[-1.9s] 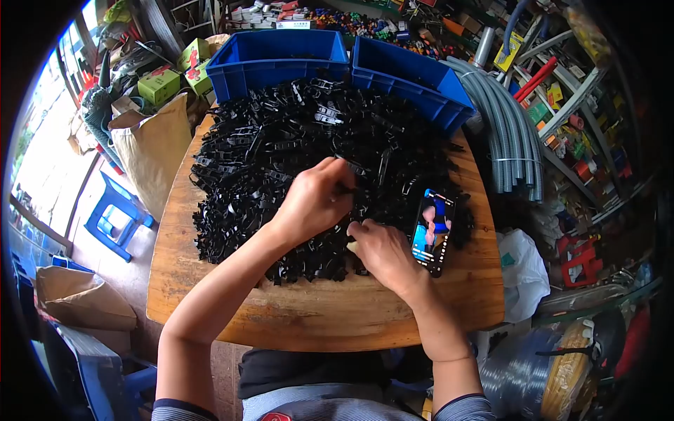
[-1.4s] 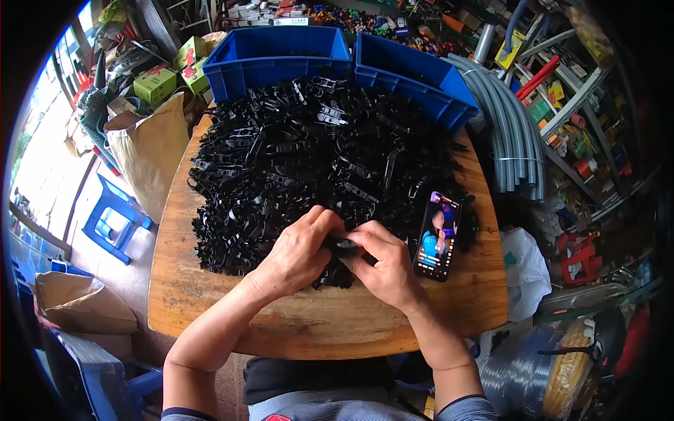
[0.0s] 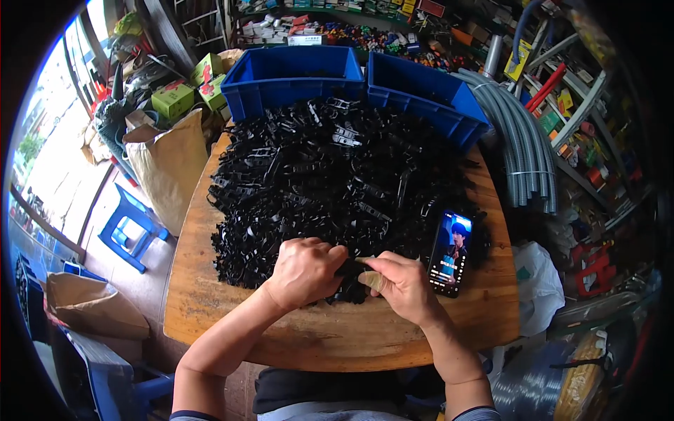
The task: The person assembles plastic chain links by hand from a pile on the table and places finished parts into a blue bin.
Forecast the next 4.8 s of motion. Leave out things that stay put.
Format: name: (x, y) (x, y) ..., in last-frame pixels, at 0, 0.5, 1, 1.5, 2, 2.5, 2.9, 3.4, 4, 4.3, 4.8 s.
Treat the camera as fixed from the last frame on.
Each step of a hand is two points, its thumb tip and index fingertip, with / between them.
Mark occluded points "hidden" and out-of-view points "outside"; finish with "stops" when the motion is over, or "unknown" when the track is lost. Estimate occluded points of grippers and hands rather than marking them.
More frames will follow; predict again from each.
left hand: (341, 275)/(332, 263) (342, 274)/(331, 267) (420, 123)/(405, 119) (365, 197)/(374, 172) outside (315, 370)/(295, 289) (290, 341)/(122, 186) (323, 301)/(313, 266) (334, 198)/(337, 193) (328, 203)/(335, 187) (319, 231)/(330, 222)
right hand: (362, 279)/(358, 264) (366, 272)/(357, 249) (371, 263)/(373, 237) (379, 260)/(379, 244) (358, 280)/(356, 267) (358, 279)/(358, 265) (358, 280)/(357, 267) (362, 280)/(360, 268) (356, 283)/(353, 274) (369, 270)/(368, 258) (360, 266)/(357, 255)

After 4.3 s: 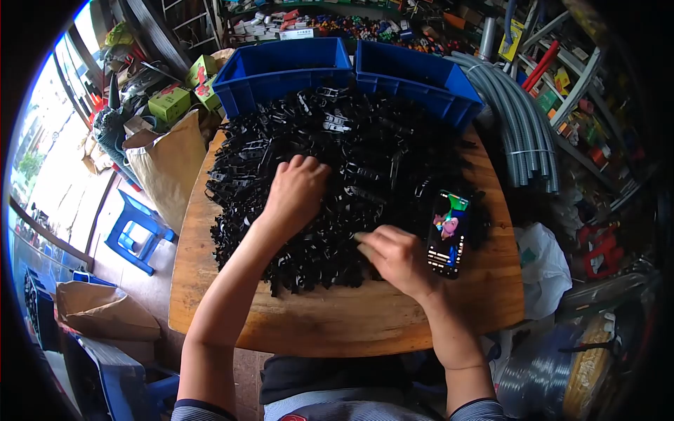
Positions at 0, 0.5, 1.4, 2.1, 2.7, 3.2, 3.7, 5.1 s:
black plastic chain link: hidden (303, 209) (330, 236) (306, 216) (307, 220) (311, 222) (311, 223) hidden
left hand: (319, 189)/(325, 172) (308, 214)/(320, 206) (335, 250)/(329, 236) (322, 228)/(318, 218) (321, 233)/(316, 224) (325, 238)/(320, 226) (323, 236)/(319, 226) (373, 270)/(385, 256)
right hand: (362, 252)/(361, 240) (353, 249)/(349, 238) (349, 246)/(349, 238) (478, 218)/(481, 209) (485, 216)/(489, 209) (478, 217)/(480, 210) (459, 292)/(465, 283) (493, 263)/(496, 252)

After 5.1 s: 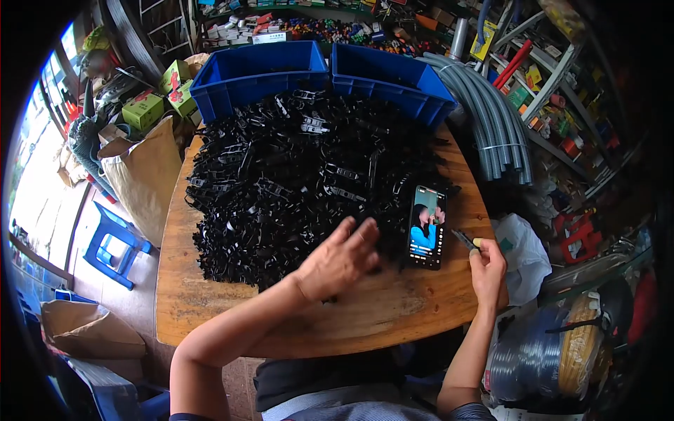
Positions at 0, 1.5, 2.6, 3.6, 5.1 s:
black plastic chain link: hidden (320, 228) (324, 235) (324, 244) hidden
left hand: (359, 267)/(370, 252) (327, 240)/(319, 223) (329, 242)/(317, 236) (319, 250)/(315, 240) (82, 240)/(72, 219)
right hand: (473, 252)/(476, 242) (357, 209)/(358, 204) (349, 228)/(347, 219) (333, 247)/(331, 232) (571, 271)/(579, 171)

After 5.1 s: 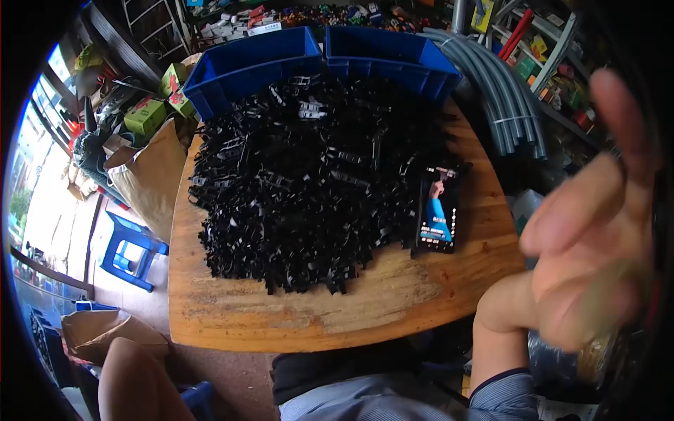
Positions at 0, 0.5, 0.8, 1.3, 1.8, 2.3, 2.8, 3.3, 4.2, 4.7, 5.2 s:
black plastic chain link: hidden hidden hidden hidden hidden (311, 199) (308, 209) (309, 214) (321, 226) (321, 231) (319, 223)
left hand: (84, 255)/(73, 237) (121, 253)/(104, 230) (109, 262)/(85, 232) (297, 229)/(276, 160) (309, 227)/(302, 206) (315, 217)/(310, 190) (316, 223)/(312, 205) (325, 224)/(326, 222) (323, 234)/(305, 232) (323, 240)/(311, 232) (329, 231)/(308, 226)
right hand: (597, 275)/(603, 142) (602, 251)/(616, 166) (559, 221)/(580, 140) (321, 246)/(317, 209) (380, 111)/(373, 101) (366, 215)/(364, 204) (344, 212)/(345, 200) (331, 229)/(324, 213) (338, 229)/(333, 212) (333, 242)/(321, 212) (363, 218)/(354, 194)

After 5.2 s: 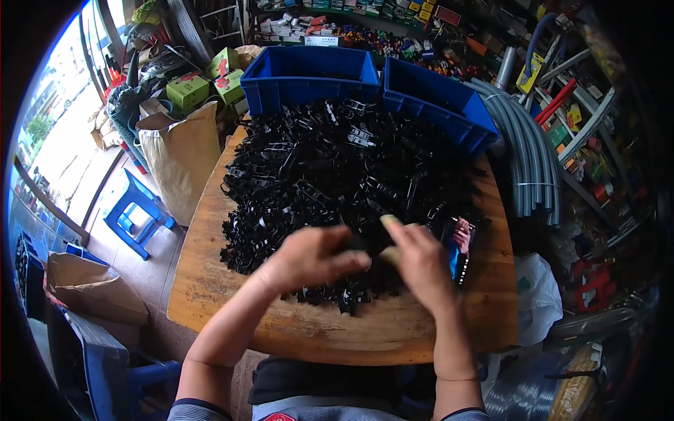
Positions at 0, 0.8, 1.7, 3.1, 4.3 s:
black plastic chain link: hidden (312, 186) (342, 235) (350, 253) hidden
left hand: (362, 254)/(340, 246) (330, 202)/(328, 183) (360, 250)/(351, 242) (349, 263)/(343, 247) (430, 44)/(414, 50)
right hand: (392, 250)/(391, 226) (365, 254)/(372, 245) (383, 240)/(387, 233) (375, 255)/(364, 245) (403, 249)/(403, 233)

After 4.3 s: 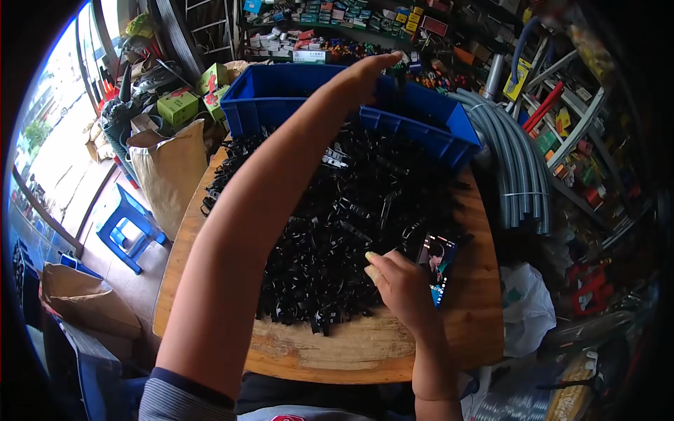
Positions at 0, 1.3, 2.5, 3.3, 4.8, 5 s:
black plastic chain link: hidden (324, 257) (319, 281) (297, 243) hidden hidden
left hand: (399, 59)/(386, 65) (312, 260)/(316, 247) (312, 287)/(302, 280) (309, 251)/(294, 249) (326, 278)/(331, 272) (330, 282)/(334, 276)
right hand: (371, 272)/(371, 256) (344, 264)/(341, 250) (332, 291)/(330, 275) (347, 289)/(347, 266) (332, 278)/(331, 265) (333, 276)/(336, 266)

